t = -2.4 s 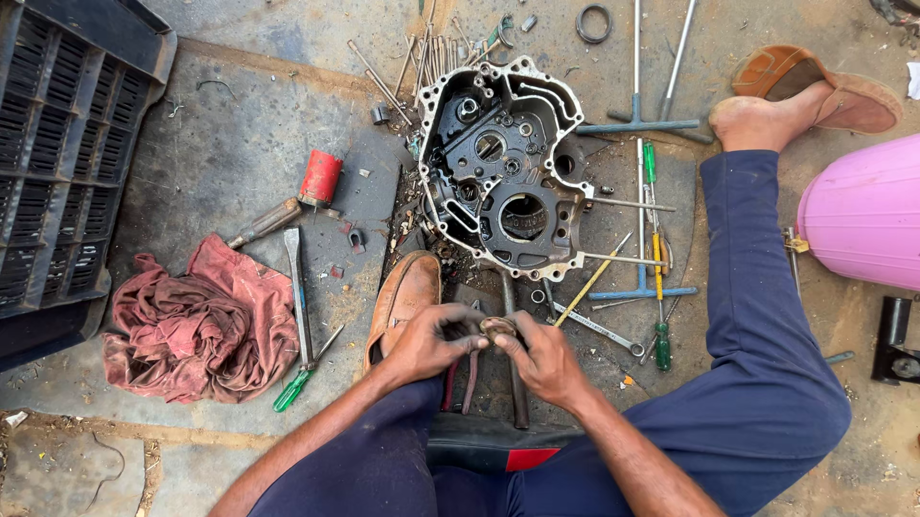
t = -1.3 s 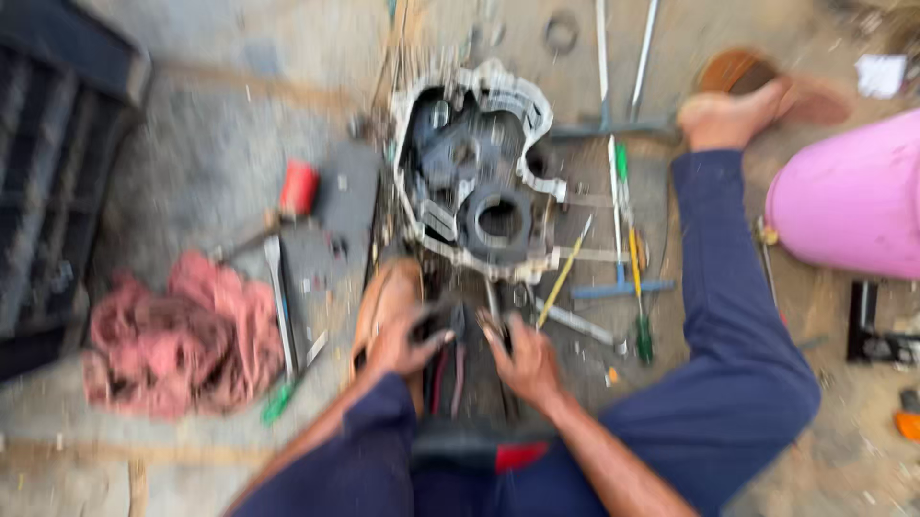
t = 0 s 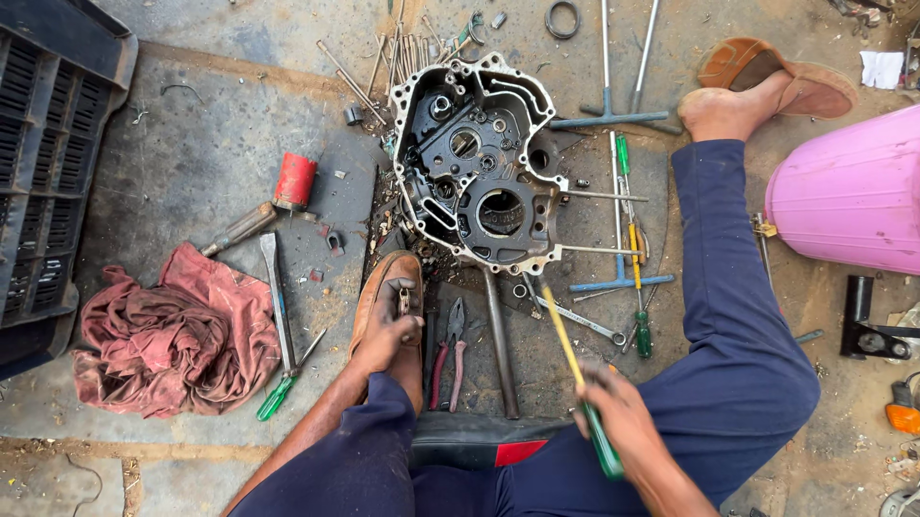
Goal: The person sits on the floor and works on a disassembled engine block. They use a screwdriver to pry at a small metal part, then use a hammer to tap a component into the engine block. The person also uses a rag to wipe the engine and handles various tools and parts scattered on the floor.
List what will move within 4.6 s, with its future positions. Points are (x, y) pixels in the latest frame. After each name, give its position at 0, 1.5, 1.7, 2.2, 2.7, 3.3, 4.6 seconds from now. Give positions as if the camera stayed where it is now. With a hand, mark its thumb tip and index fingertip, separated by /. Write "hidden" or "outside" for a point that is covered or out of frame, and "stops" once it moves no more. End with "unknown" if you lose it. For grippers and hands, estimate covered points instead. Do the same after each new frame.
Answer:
small round metal bearing part: (404, 300) (393, 308) (388, 306) (381, 300) (361, 309) (374, 298) (335, 310)
long screwdriver with pale yellow shaft and green handle: (578, 376) (497, 419) (492, 424) (492, 396) (589, 305) (601, 304) (603, 302)
left hand: (417, 322)/(413, 289) (413, 313)/(395, 298) (407, 310)/(391, 295) (400, 305)/(381, 292) (385, 314)/(361, 301) (382, 302)/(383, 290) (356, 308)/(348, 303)
right hand: (580, 388)/(573, 369) (522, 444)/(500, 413) (509, 448)/(491, 418) (518, 419)/(498, 396) (617, 323)/(616, 313) (624, 298)/(618, 288) (499, 330)/(503, 319)

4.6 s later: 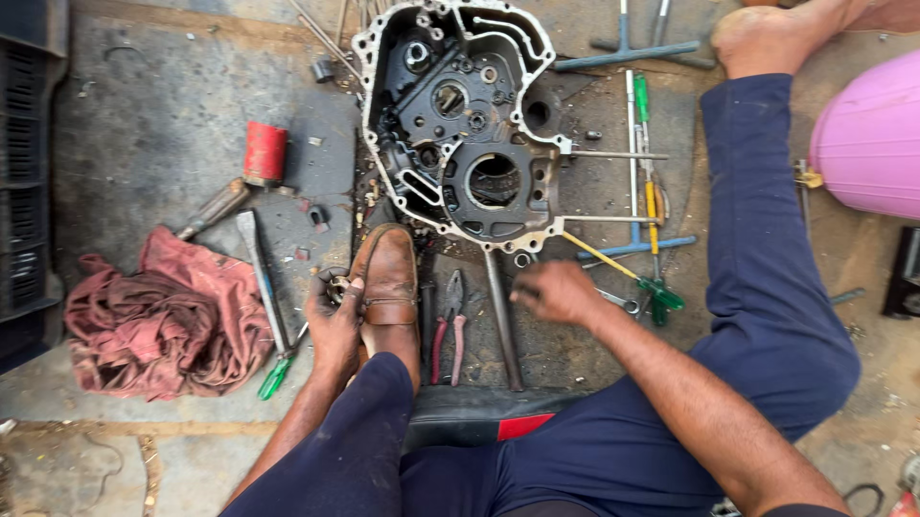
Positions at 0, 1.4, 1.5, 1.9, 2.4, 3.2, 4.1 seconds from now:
small round metal bearing part: (336, 289) hidden hidden hidden hidden (323, 320) (326, 322)
screwdriver with dark yellow shaft and green handle: (654, 244) (654, 244) (654, 244) (654, 244) (654, 244) (655, 264) (683, 277)
left hand: (359, 286)/(350, 281) (311, 326)/(295, 340) (309, 328)/(294, 334) (312, 327)/(298, 327) (319, 320)/(304, 320) (350, 317)/(330, 304) (356, 313)/(333, 292)
right hand: (514, 299)/(519, 286) (626, 301)/(625, 290) (661, 281)/(656, 277) (686, 279)/(688, 272) (653, 279)/(652, 277) (666, 244)/(671, 241) (588, 260)/(587, 244)

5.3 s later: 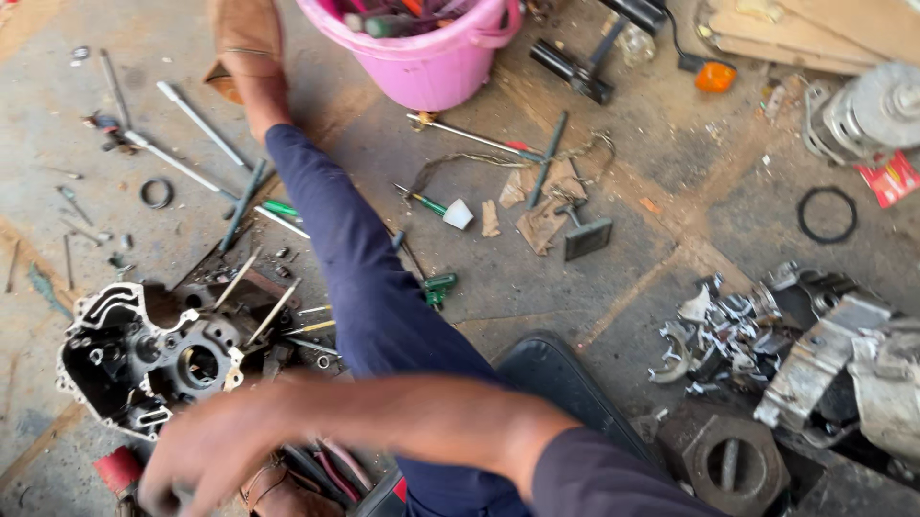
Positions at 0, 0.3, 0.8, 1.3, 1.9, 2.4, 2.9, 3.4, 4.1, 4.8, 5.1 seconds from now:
small round metal bearing part: hidden hidden hidden (185, 466) (162, 497) (142, 505) (174, 493) (159, 503) (151, 510) (148, 511) (131, 515)
short green screwdriver with yellow collar: (423, 200) (404, 192) (466, 168) (295, 393) (198, 487) (197, 483) (205, 489) (192, 510) (197, 510) (198, 501) (191, 491)
left hand: (214, 491)/(200, 478) (203, 499)/(192, 482) (198, 477)/(199, 452) (197, 470)/(184, 449) (138, 498)/(170, 479) (118, 509)/(158, 485) (156, 492)/(187, 473) (139, 508)/(158, 485) (133, 515)/(147, 493) (148, 514)/(127, 494) outside/(133, 497)
right hand: outside/(179, 512) (411, 182)/(411, 171) (459, 183)/(479, 168) (305, 404)/(290, 385) (182, 507)/(156, 495) (183, 505)/(157, 492) (193, 511)/(166, 497) outside/(146, 516) outside/(152, 514) (182, 516)/(153, 501) (175, 511)/(139, 496)

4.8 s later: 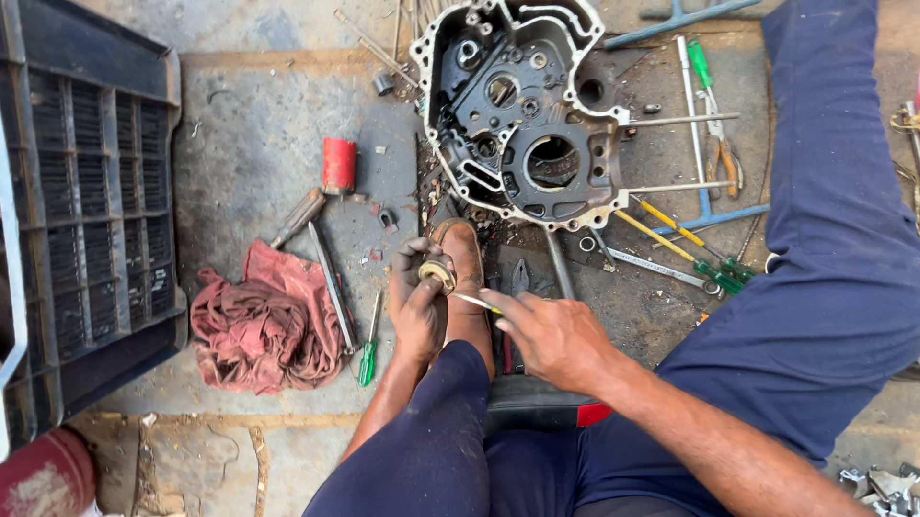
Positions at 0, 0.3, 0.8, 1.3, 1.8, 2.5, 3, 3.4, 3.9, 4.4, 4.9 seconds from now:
small round metal bearing part: (437, 274) (432, 270) (448, 273) (444, 268) (444, 268) (451, 278) (452, 280) (452, 280) (440, 281) (425, 283) (416, 303)
short green screwdriver with yellow collar: (494, 310) (510, 304) (501, 295) (506, 288) (507, 294) (511, 294) (492, 298) (484, 291) (482, 300) (467, 299) (459, 311)
left hand: (437, 277)/(427, 243) (430, 268)/(435, 253) (447, 272)/(452, 258) (419, 254)/(452, 254) (425, 256)/(452, 259) (453, 270)/(463, 281) (447, 269)/(460, 279) (440, 270)/(456, 282) (442, 275)/(439, 275) (435, 288)/(419, 266) (446, 322)/(430, 282)
right hand: (502, 324)/(484, 288) (514, 321)/(497, 282) (505, 313)/(486, 276) (517, 308)/(503, 272) (517, 318)/(486, 281) (509, 308)/(502, 285) (492, 308)/(494, 295) (483, 300)/(483, 284) (481, 303)/(475, 290) (470, 307)/(461, 286) (461, 318)/(446, 299)

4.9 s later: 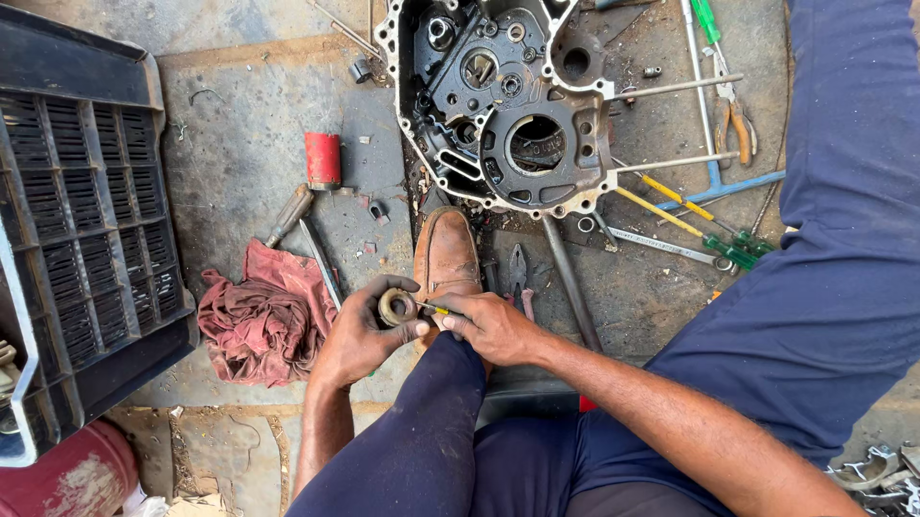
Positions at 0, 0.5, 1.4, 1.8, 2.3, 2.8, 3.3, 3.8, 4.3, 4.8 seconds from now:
small round metal bearing part: (397, 306) (403, 278) (407, 266) (391, 268) (348, 260) (371, 256) (374, 253) (364, 251) (367, 264) (362, 265)
short green screwdriver with yellow collar: (443, 310) (445, 293) (456, 286) (442, 289) (432, 296) (425, 291) (431, 273) (418, 284) (427, 297) (413, 305)
left hand: (427, 324)/(411, 283) (424, 294)/(394, 257) (387, 252)/(411, 246) (371, 256)/(394, 249) (313, 247)/(344, 242) (345, 243)/(376, 241) (358, 244)/(383, 252) (364, 258)/(368, 239) (414, 242)/(368, 248) (374, 225)/(358, 246)
right hand: (444, 318)/(430, 298) (448, 300)/(445, 292) (457, 309)/(434, 271) (445, 303)/(428, 274) (445, 315)/(429, 284) (443, 316)/(414, 274) (437, 288)/(423, 262) (429, 306)/(409, 273) (429, 310)/(432, 296) (419, 312)/(411, 329)

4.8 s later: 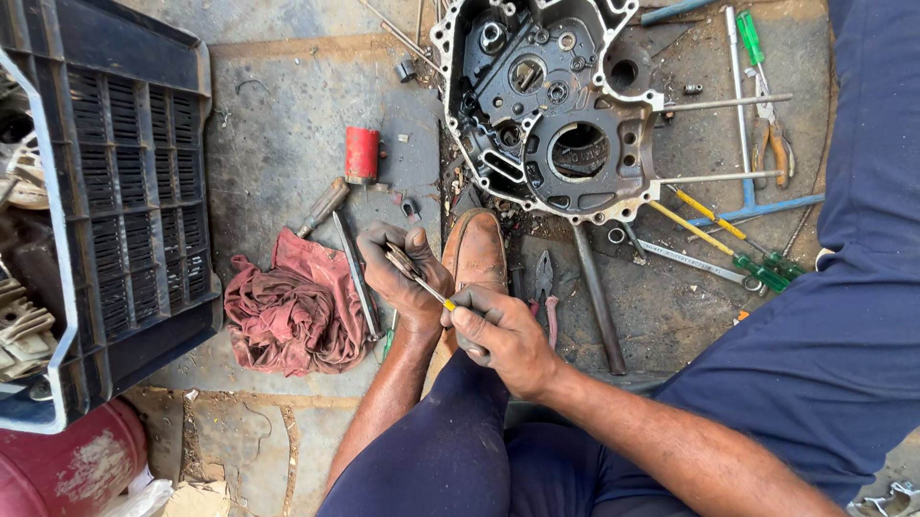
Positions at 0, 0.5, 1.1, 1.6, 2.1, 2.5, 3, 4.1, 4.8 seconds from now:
small round metal bearing part: (401, 261) (402, 262) (407, 258) (424, 257) (418, 258) (413, 264) (409, 271) (443, 261) (438, 269)
short green screwdriver with yellow collar: (450, 304) (459, 302) (463, 293) (474, 289) (463, 292) (463, 302) (457, 310) (523, 300) (531, 302)
left hand: (415, 222)/(398, 242) (421, 223)/(398, 244) (433, 229)/(406, 245) (472, 238)/(426, 251) (439, 239)/(419, 246) (377, 239)/(415, 253) (373, 257)/(415, 268) (416, 248)/(443, 253) (455, 280)/(445, 260)
right hand: (456, 311)/(446, 328) (464, 315)/(458, 310) (466, 306)/(450, 276) (473, 305)/(469, 277) (461, 303)/(457, 280) (461, 309)/(453, 285) (463, 317)/(461, 333) (523, 312)/(514, 296) (529, 314)/(527, 292)

